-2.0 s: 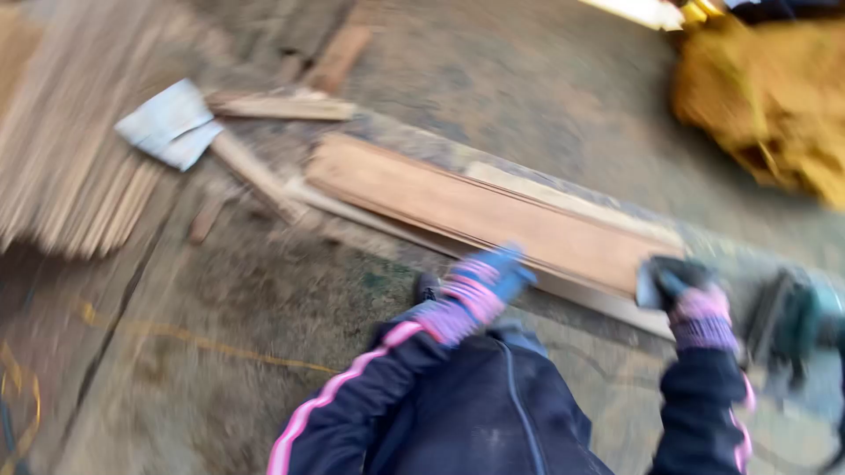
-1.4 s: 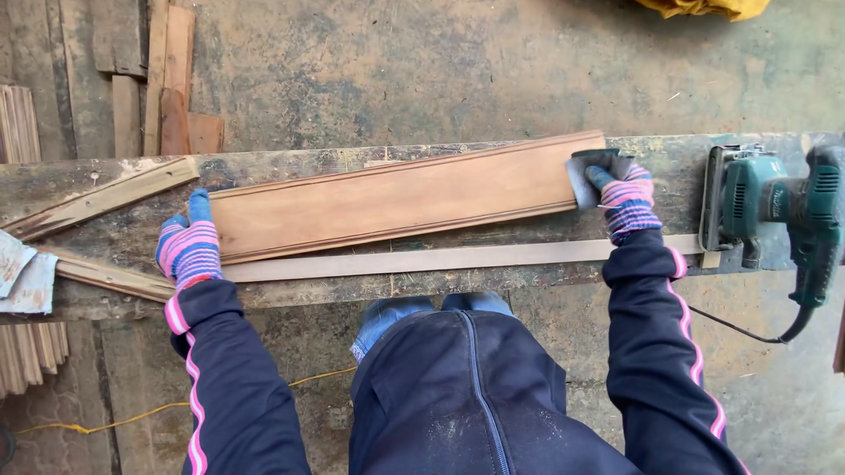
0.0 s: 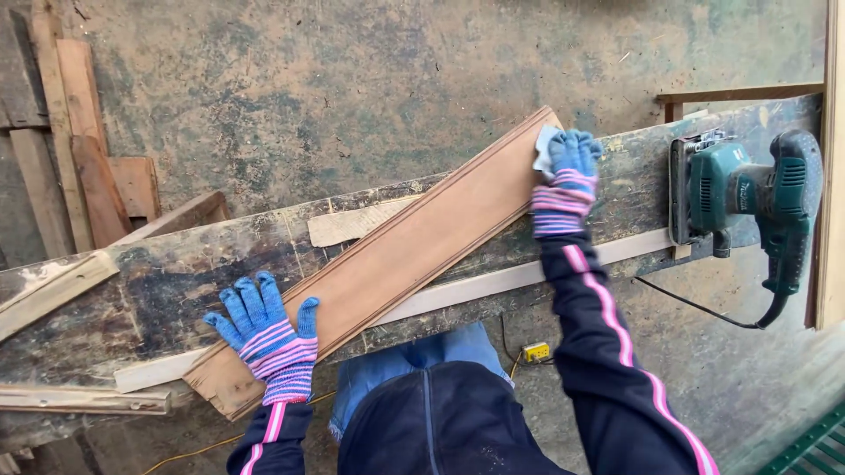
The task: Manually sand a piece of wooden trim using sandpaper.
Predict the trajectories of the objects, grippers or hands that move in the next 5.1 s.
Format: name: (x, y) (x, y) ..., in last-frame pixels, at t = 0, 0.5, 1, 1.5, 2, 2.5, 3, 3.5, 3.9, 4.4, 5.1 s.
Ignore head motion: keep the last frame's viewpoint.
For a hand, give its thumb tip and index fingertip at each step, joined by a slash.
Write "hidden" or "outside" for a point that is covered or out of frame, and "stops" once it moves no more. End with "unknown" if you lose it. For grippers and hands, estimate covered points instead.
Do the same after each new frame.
folded pale blue sandpaper: (548, 152) (537, 140) (540, 132) (542, 182) (545, 170) (529, 185) (377, 269) (269, 353) (329, 282) (513, 152) (341, 329)
left hand: (316, 300)/(262, 274) (317, 296)/(263, 269) (313, 297)/(259, 271) (315, 298)/(261, 273) (308, 298)/(254, 276) (290, 299)/(252, 273) (273, 366)/(232, 331) (263, 391)/(230, 355) (267, 396)/(234, 358) (266, 388)/(229, 354) (272, 383)/(237, 351)
right hand: (519, 184)/(520, 152) (520, 146)/(524, 128) (506, 153)/(497, 146) (546, 178)/(539, 164) (546, 183)/(549, 157) (534, 191)/(529, 170) (380, 273)/(374, 246) (285, 353)/(252, 334) (348, 296)/(328, 257) (510, 166)/(510, 141) (362, 309)/(344, 290)

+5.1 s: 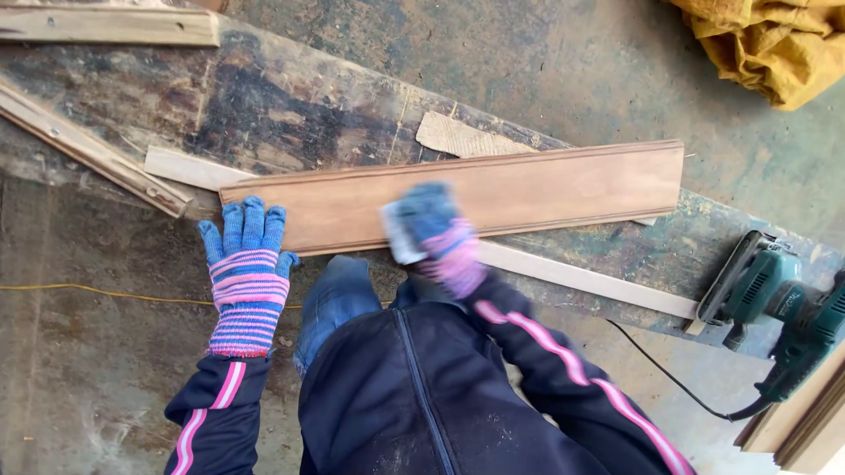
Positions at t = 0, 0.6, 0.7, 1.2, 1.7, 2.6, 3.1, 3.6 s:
wide reddish wooden trim board: (456, 195) (448, 193) (450, 195) (444, 193) (469, 187) (487, 166) (483, 169) (476, 176)
folded pale blue sandpaper: (401, 232) (448, 238) (472, 246) (535, 225) (563, 204) (417, 201) (417, 213) (413, 217)
left hand: (294, 261)/(276, 212) (290, 260)/(271, 210) (289, 258)/(268, 207) (289, 259)/(269, 210) (301, 218)/(271, 181) (372, 203)/(366, 134) (367, 202)/(362, 134) (371, 201)/(365, 140)
right hand: (429, 222)/(425, 195) (451, 244)/(445, 216) (481, 244)/(474, 228) (532, 222)/(535, 206) (559, 210)/(569, 189) (411, 205)/(445, 191) (417, 217)/(440, 207) (425, 221)/(440, 211)

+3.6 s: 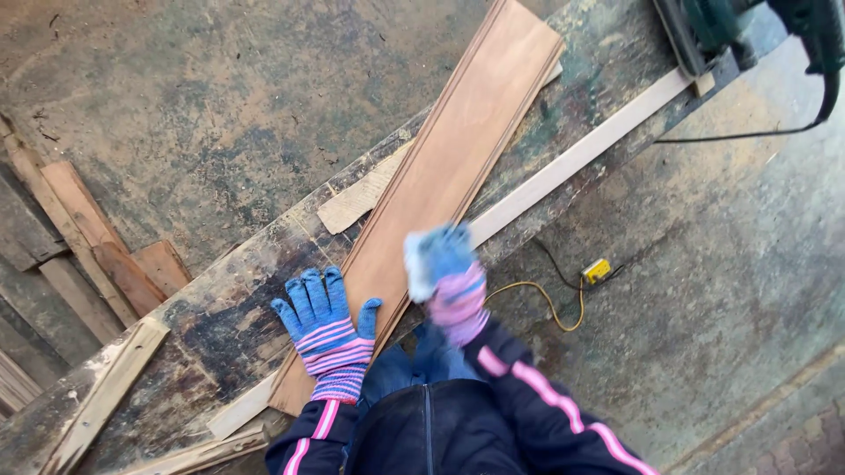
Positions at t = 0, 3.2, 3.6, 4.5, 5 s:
folded pale blue sandpaper: (419, 265) (523, 45) (524, 45) (524, 57) (473, 113)
right hand: (428, 258)/(430, 241) (525, 74)/(528, 43) (524, 66)/(529, 51) (514, 89)/(516, 76) (477, 131)/(489, 98)

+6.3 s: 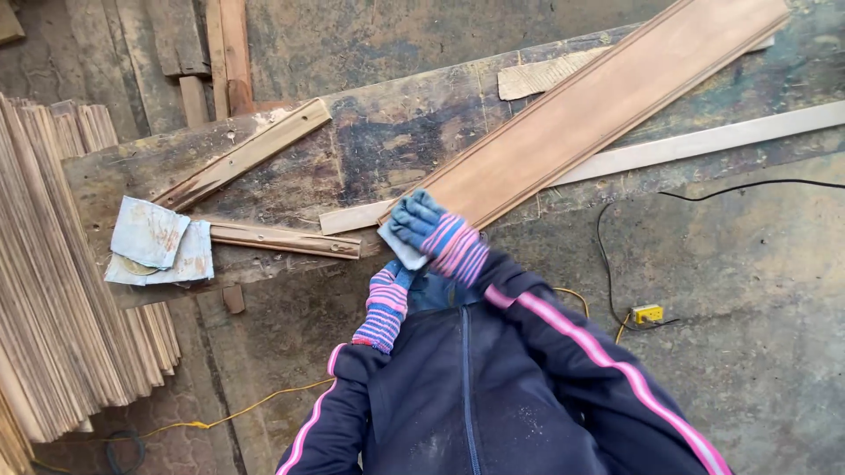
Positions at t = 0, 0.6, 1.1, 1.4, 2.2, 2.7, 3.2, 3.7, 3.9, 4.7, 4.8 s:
wide reddish wooden trim board: (581, 116) (555, 147) (547, 162) (545, 168) (556, 173) (577, 156) (580, 141) (531, 165) (521, 176) (514, 180) (512, 181)
folded pale blue sandpaper: (401, 243) (404, 283) (485, 265) (474, 273) (534, 212) (391, 272) (425, 273) (535, 188) (445, 263) (586, 125) (611, 101)
left hand: (417, 265)/(419, 261) (398, 281)/(403, 280) (405, 289)/(397, 288) (391, 290)/(395, 289) (404, 297)/(407, 292) (413, 286)/(410, 277) (417, 283)/(416, 277) (387, 305)/(386, 301) (378, 300)/(378, 300) stops
right hand: (426, 235)/(406, 208) (416, 279)/(390, 268) (494, 261)/(467, 256) (485, 265)/(455, 262) (532, 221)/(511, 209) (411, 263)/(382, 251) (446, 261)/(423, 237) (530, 201)/(522, 176) (459, 254)/(439, 233) (585, 139)/(581, 110) (603, 126)/(600, 96)

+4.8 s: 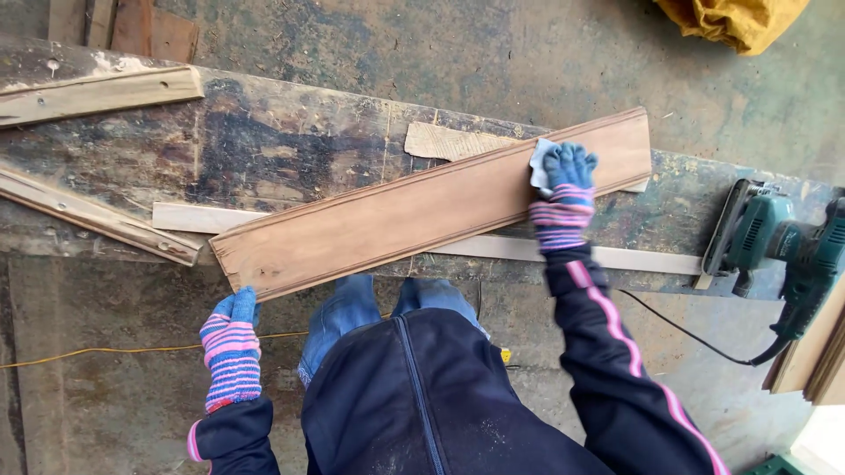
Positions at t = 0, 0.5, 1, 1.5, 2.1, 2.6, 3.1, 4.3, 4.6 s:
wide reddish wooden trim board: (436, 205) (438, 202) (448, 204) (431, 201) (424, 201) (427, 194) (421, 195) (415, 203) (410, 203)
folded pale blue sandpaper: (543, 165) (546, 181) (350, 254) (434, 220) (542, 161) (624, 138) (495, 183) (491, 234) (405, 255)
left hand: (248, 290)/(249, 292) (247, 271)/(195, 264) (295, 209)/(247, 177) (298, 187)/(250, 160) (301, 182)/(250, 160) (300, 183)/(250, 157) (294, 189)/(241, 159) (287, 195)/(234, 166) (283, 189)/(233, 163)
right hand: (529, 185)/(535, 156) (549, 196)/(543, 166) (374, 248)/(347, 227) (456, 209)/(439, 192) (543, 188)/(545, 145) (607, 155)/(602, 127) (509, 198)/(497, 164) (497, 228)/(480, 211) (419, 250)/(403, 231)

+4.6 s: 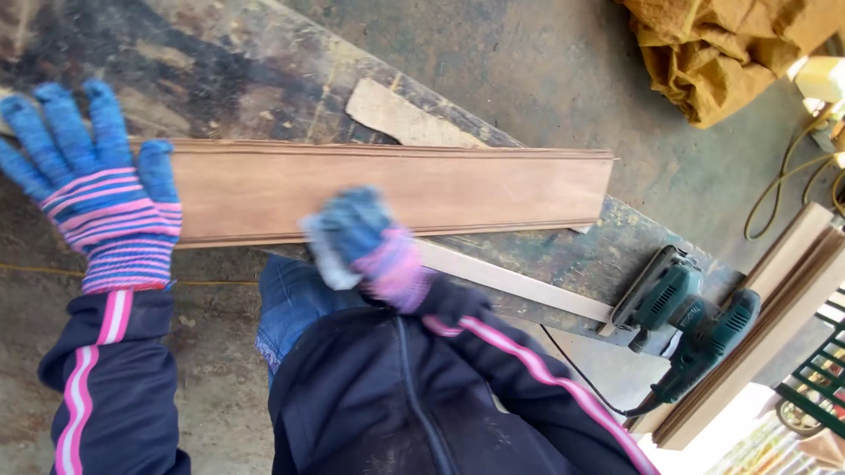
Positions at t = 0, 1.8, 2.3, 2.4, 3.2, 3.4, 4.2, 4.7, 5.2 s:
wide reddish wooden trim board: (346, 191) hidden hidden hidden (408, 167) (413, 170) stops
folded pale blue sandpaper: (329, 251) (603, 139) (509, 138) (582, 126) (566, 140) (377, 173) (551, 191) (594, 173) (597, 131)
right hand: (347, 248)/(331, 222) (577, 160)/(597, 137) (489, 160)/(513, 123) (535, 151)/(566, 120) (546, 155)/(576, 135) (378, 178)/(401, 146) (552, 198)/(566, 188) (581, 184)/(586, 182) (579, 147)/(592, 132)

